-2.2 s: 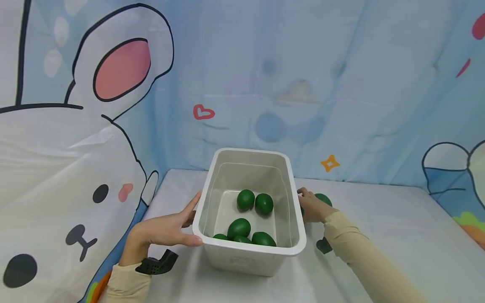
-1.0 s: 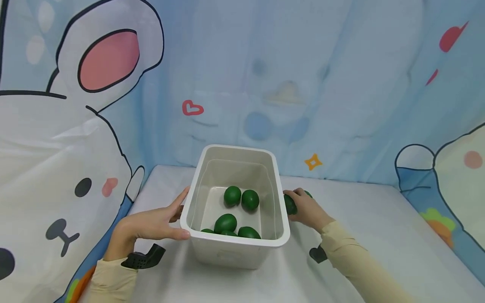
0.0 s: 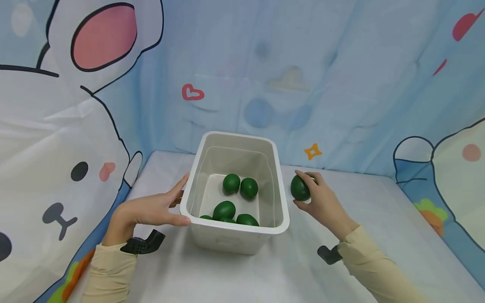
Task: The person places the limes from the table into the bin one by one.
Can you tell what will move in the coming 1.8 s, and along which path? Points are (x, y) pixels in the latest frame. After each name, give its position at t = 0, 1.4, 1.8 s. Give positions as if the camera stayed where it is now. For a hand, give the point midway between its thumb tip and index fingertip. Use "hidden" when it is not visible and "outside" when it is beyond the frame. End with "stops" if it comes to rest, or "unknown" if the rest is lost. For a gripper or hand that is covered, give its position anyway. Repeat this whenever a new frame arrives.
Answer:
green lime: (300, 188) (234, 188) (234, 188)
right hand: (307, 186) (295, 180) unknown

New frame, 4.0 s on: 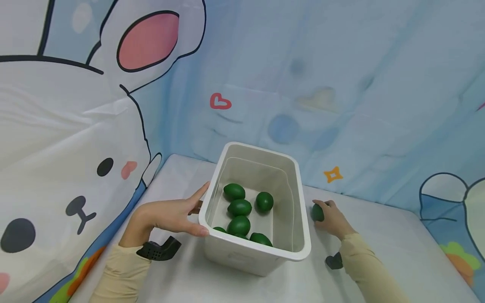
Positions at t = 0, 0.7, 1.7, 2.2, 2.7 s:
green lime: (318, 213) (324, 201) (313, 185) (298, 185) (266, 220)
right hand: (326, 210) (330, 197) (318, 180) (304, 182) (305, 185)

